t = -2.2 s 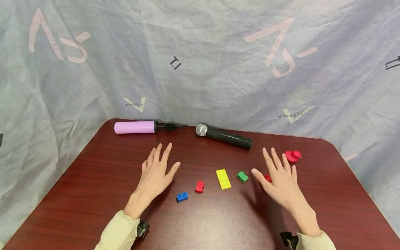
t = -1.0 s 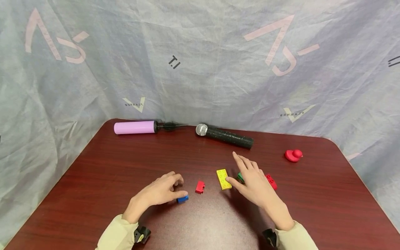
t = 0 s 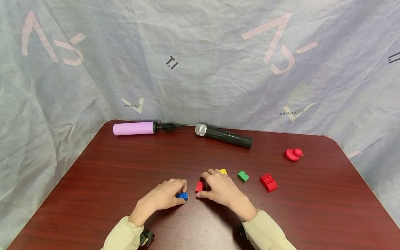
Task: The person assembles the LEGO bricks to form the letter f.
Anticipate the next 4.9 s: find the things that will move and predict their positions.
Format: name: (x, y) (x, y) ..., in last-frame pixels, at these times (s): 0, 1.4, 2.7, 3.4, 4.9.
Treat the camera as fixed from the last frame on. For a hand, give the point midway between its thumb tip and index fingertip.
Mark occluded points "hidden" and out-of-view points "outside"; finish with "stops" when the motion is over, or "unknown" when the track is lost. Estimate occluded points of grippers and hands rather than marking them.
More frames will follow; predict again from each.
small blue LEGO brick: (183, 197) (191, 186) (202, 194) (205, 199) (209, 205)
small red LEGO brick: (199, 187) (213, 190) (211, 191) (212, 196) (214, 202)
left hand: (187, 198) (196, 189) (207, 196) (210, 200) (215, 206)
right hand: (202, 187) (215, 193) (212, 194) (212, 199) (212, 202)

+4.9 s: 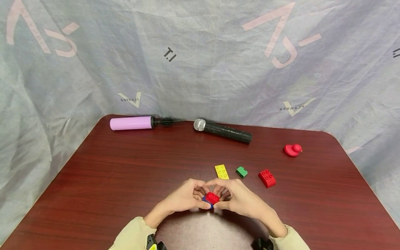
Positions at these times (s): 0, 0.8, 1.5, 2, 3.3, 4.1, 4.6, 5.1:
small blue LEGO brick: (207, 201) (213, 210) (214, 207) hidden hidden hidden hidden hidden
small red LEGO brick: (212, 199) (213, 203) (211, 204) (212, 209) (214, 210) (215, 215) hidden hidden
flat yellow LEGO plate: (221, 172) (221, 172) (221, 172) (221, 173) (217, 187) (217, 206) stops
left hand: (213, 202) (213, 206) (216, 209) (217, 215) (219, 215) (220, 214) stops
right hand: (211, 199) (215, 206) (223, 172) (224, 178) (222, 192) (222, 211) stops

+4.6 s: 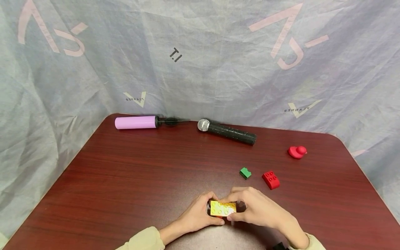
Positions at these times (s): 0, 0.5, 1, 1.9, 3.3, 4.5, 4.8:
small green LEGO brick: (246, 173) (246, 173) (246, 173) (246, 173) (242, 176) (224, 204) (224, 205)
right hand: (225, 212) (226, 212) (227, 212) (226, 209) (245, 179) (225, 210) (225, 212)

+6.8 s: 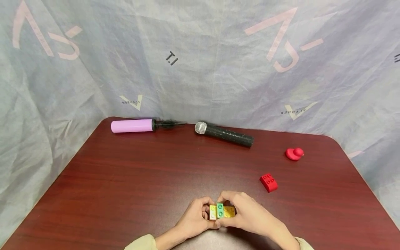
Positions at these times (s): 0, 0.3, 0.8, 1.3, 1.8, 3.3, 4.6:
flat yellow LEGO plate: (226, 212) (225, 214) (225, 214) (225, 214) (224, 214) (215, 214) (215, 214)
curved red LEGO brick: (269, 183) (269, 183) (269, 183) (268, 182) (248, 181) (227, 209) (227, 209)
right hand: (218, 217) (229, 199) (267, 176) (271, 184) (248, 183) (229, 214) (228, 216)

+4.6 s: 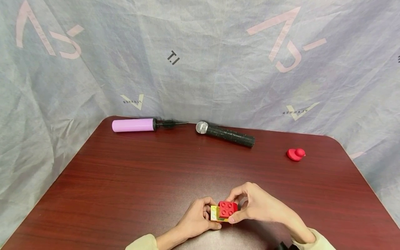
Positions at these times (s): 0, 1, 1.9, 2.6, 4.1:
small red LEGO brick: hidden hidden hidden (221, 220) (221, 198)
flat yellow LEGO plate: (216, 215) (216, 215) (217, 216) (226, 214) (225, 193)
small green LEGO brick: hidden hidden hidden (223, 212) (222, 187)
curved red LEGO brick: (228, 210) (228, 209) (228, 210) (228, 201) (227, 182)
left hand: (223, 220) (223, 220) (224, 220) (224, 219) (225, 203)
right hand: (229, 216) (228, 216) (229, 215) (229, 205) (228, 180)

